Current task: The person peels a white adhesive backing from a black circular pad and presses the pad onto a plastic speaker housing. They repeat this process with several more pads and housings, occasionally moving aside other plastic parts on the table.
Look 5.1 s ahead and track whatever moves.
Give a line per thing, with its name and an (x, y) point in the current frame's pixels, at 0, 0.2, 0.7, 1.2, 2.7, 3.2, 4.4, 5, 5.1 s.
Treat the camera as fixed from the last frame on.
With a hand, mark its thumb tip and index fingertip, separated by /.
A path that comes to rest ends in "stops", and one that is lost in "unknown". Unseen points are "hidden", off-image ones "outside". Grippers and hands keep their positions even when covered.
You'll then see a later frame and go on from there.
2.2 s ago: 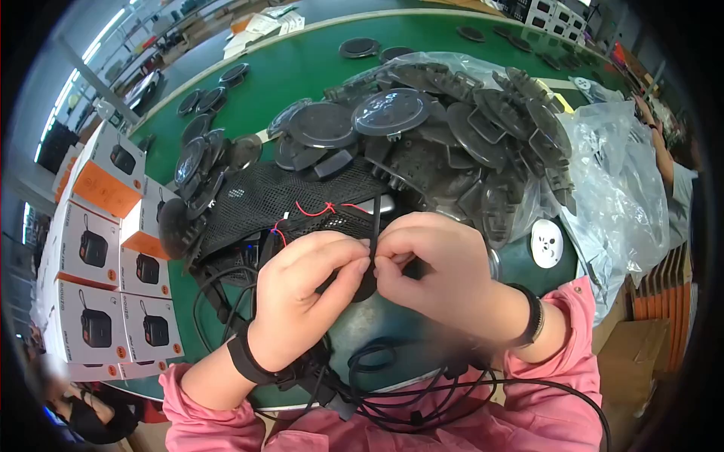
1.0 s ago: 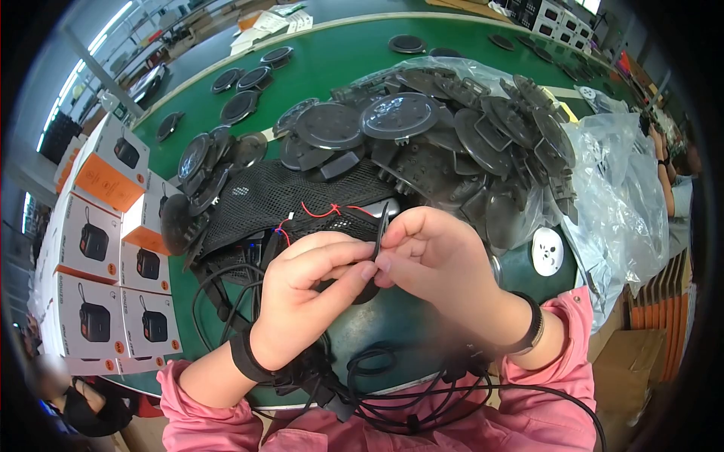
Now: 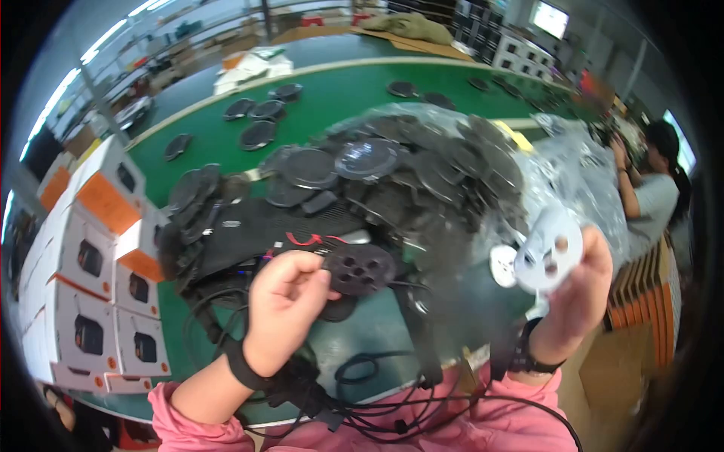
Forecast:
black circular pad: (360, 269) (357, 265) (363, 266) (379, 278) (357, 351) (366, 316) (348, 318) stops
white adhesive backing: (549, 251) (540, 263) hidden hidden hidden hidden hidden hidden hidden
dark round plastic speaker housing: hidden hidden hidden hidden (307, 328) (327, 238) (333, 308) stops
left hand: (326, 278)/(329, 269) (325, 274)/(330, 266) (333, 276)/(338, 269) (323, 299)/(333, 287) (319, 275)/(297, 283) (298, 253)/(303, 239) (331, 336)/(334, 295) (338, 330)/(339, 298) (339, 330)/(339, 298)
right hand: (570, 263)/(566, 262) (548, 264)/(550, 270) (513, 258)/(511, 254) (441, 248)/(389, 273) (363, 338)/(347, 332) (379, 288)/(365, 275) (385, 321)/(375, 309) (382, 321)/(377, 303) (381, 319)/(376, 302)

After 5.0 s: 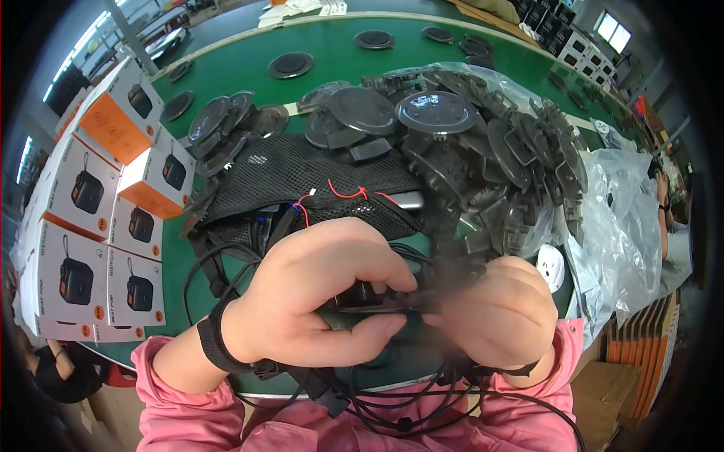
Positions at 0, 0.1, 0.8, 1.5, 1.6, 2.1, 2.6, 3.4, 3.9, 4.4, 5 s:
black circular pad: (398, 310) (399, 309) (391, 278) (373, 282) (372, 283) (370, 287) (381, 281) (355, 140) (277, 54) (293, 52) (293, 52)
dark round plastic speaker housing: (390, 298) (392, 298) (387, 261) (376, 274) (375, 276) (372, 282) (380, 279) (354, 146) (277, 58) (293, 55) (293, 55)
black circular pad: (369, 272) (369, 272) (369, 272) (369, 272) (369, 272) (369, 272) (369, 272) (369, 272) (369, 272) (369, 272) (381, 260)
left hand: (384, 327)/(396, 287) (385, 327)/(396, 288) (382, 274)/(375, 259) (357, 244)/(384, 242) (357, 242)/(383, 239) (358, 242)/(382, 240) (361, 238)/(383, 249) (308, 134)/(319, 127) (265, 58)/(262, 65) (355, 183)/(348, 181) (369, 267)/(375, 250)
right hand: (435, 319)/(445, 303) (435, 318)/(444, 301) (422, 284)/(429, 267) (412, 274)/(417, 258) (411, 275)/(416, 259) (410, 276)/(412, 259) (417, 266)/(426, 240) (438, 233)/(412, 207) (412, 256)/(387, 238) (439, 233)/(415, 224) (410, 260)/(408, 237)

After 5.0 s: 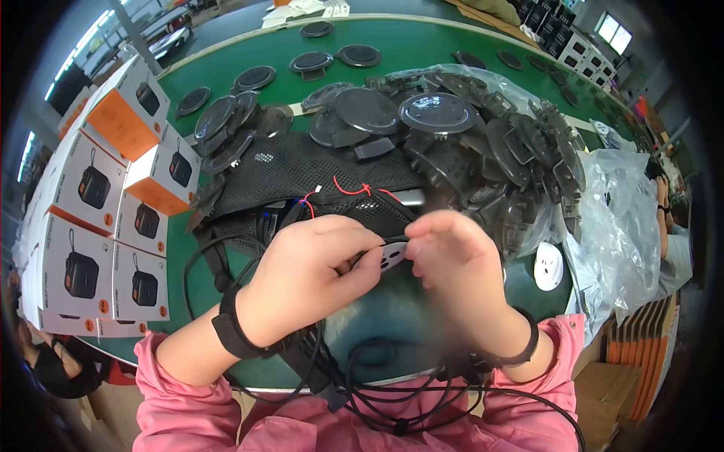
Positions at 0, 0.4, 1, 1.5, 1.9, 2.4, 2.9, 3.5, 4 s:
black circular pad: (385, 253) (399, 232) (388, 233) (392, 230) (396, 241) (398, 244) (389, 228) (399, 242) (395, 263)
white adhesive backing: (390, 257) hidden hidden hidden hidden hidden (404, 240) (406, 253) (408, 263)
left hand: (373, 260)/(379, 244) (385, 274)/(397, 247) (382, 276)/(394, 252) (384, 275)/(393, 250) (387, 285)/(400, 259) (386, 283)/(401, 259) (382, 270)/(392, 247) (387, 281)/(403, 262) (371, 255)/(380, 246)
right hand: (412, 253)/(410, 231) (413, 256)/(407, 245) (407, 259)/(400, 251) (408, 258)/(401, 251) (406, 269)/(412, 263) (410, 269)/(415, 266) (404, 266)/(400, 254) (406, 273)/(412, 267) (418, 267)/(412, 262)

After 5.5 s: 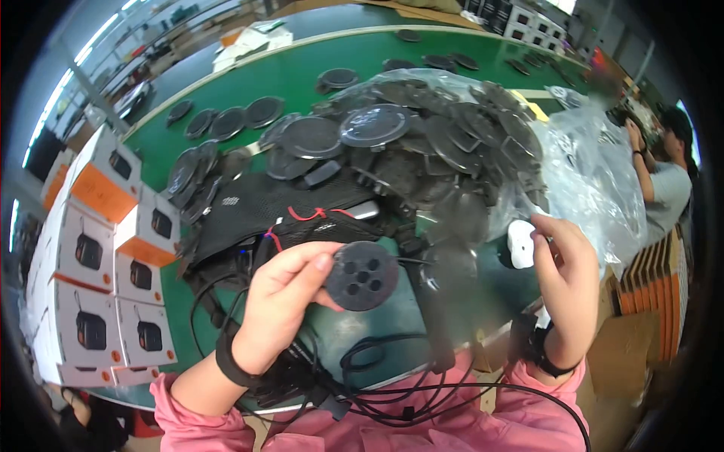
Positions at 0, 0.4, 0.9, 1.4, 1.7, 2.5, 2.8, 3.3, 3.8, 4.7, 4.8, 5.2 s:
black circular pad: (361, 276) (369, 296) (356, 319) (382, 324) (414, 266) (392, 271) (384, 258) (362, 274) (366, 302) (372, 317) stops
dark round plastic speaker housing: (311, 138) (311, 138) (311, 138) (311, 138) (311, 138) (297, 154) (292, 189) (337, 246) (339, 289) (353, 301) stops
left hand: (325, 259)/(345, 247) (330, 291)/(346, 272) (324, 310)/(339, 301) (324, 301)/(345, 291) (283, 134)/(288, 126) (277, 151)/(281, 146) (261, 170)/(273, 165) (300, 272)/(314, 238) (323, 327)/(319, 270) (335, 326)/(326, 291) stops
right hand: (542, 245)/(539, 223) (384, 284)/(396, 277) (383, 249)/(352, 281) (374, 298)/(352, 298) (417, 239)/(383, 237) (403, 233)/(386, 237) (412, 232)/(390, 215) (387, 270)/(385, 244) (398, 304)/(389, 294) stops

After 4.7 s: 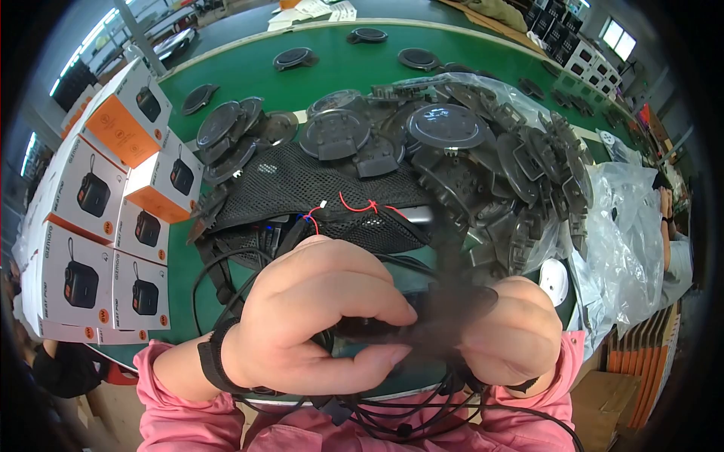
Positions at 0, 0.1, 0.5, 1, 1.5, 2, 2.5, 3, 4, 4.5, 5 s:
black circular pad: (413, 337) (413, 338) (411, 336) (406, 303) (393, 286) (392, 288) (400, 283) (371, 161) (314, 46) stops
dark round plastic speaker housing: (407, 322) (408, 323) (407, 322) (394, 288) (393, 277) (390, 283) (398, 277) (370, 166) (314, 49) stops
dark round plastic speaker housing: (334, 133) (334, 133) (334, 133) (334, 133) (334, 133) (334, 133) (334, 133) (334, 133) (334, 133) (356, 124) (371, 159)
left hand: (388, 351)/(396, 315) (390, 349)/(395, 316) (388, 347)/(392, 320) (383, 301)/(375, 283) (370, 258)/(385, 244) (364, 252)/(392, 244) (351, 238)/(380, 233) (325, 159)/(337, 146) (273, 46)/(274, 46) (334, 173)/(335, 145) (337, 200)/(348, 162)
right hand: (453, 336)/(458, 332) (455, 336)/(455, 332) (452, 334)/(453, 329) (439, 309)/(439, 295) (430, 281)/(439, 263) (425, 278)/(436, 266) (406, 294)/(402, 233) (450, 253)/(413, 232) (418, 274)/(393, 265) (421, 274)/(396, 266) (564, 247)/(552, 232)

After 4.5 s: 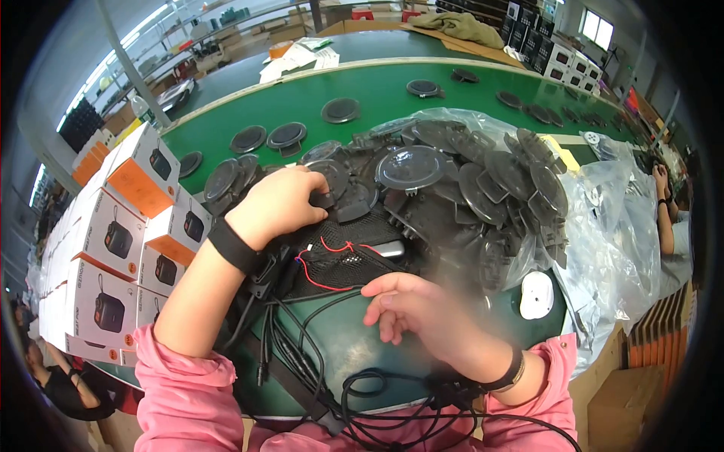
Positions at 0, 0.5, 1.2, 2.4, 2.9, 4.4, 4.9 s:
dark round plastic speaker housing: (322, 182) (333, 203) stops
clear plastic bag: (611, 229) (611, 229) (611, 229) (629, 226) (622, 205) (614, 200) (616, 199)
left hand: (317, 220)/(317, 196) (316, 243)/(322, 211) (314, 241)/(321, 213) (298, 234)/(308, 212) (299, 235)/(309, 220) unknown
right hand: (386, 298)/(367, 293) (512, 262)/(500, 249) (478, 343)/(483, 327) (598, 246)/(595, 244) (600, 208)/(607, 204) (604, 205)/(609, 207) (603, 213)/(610, 211)

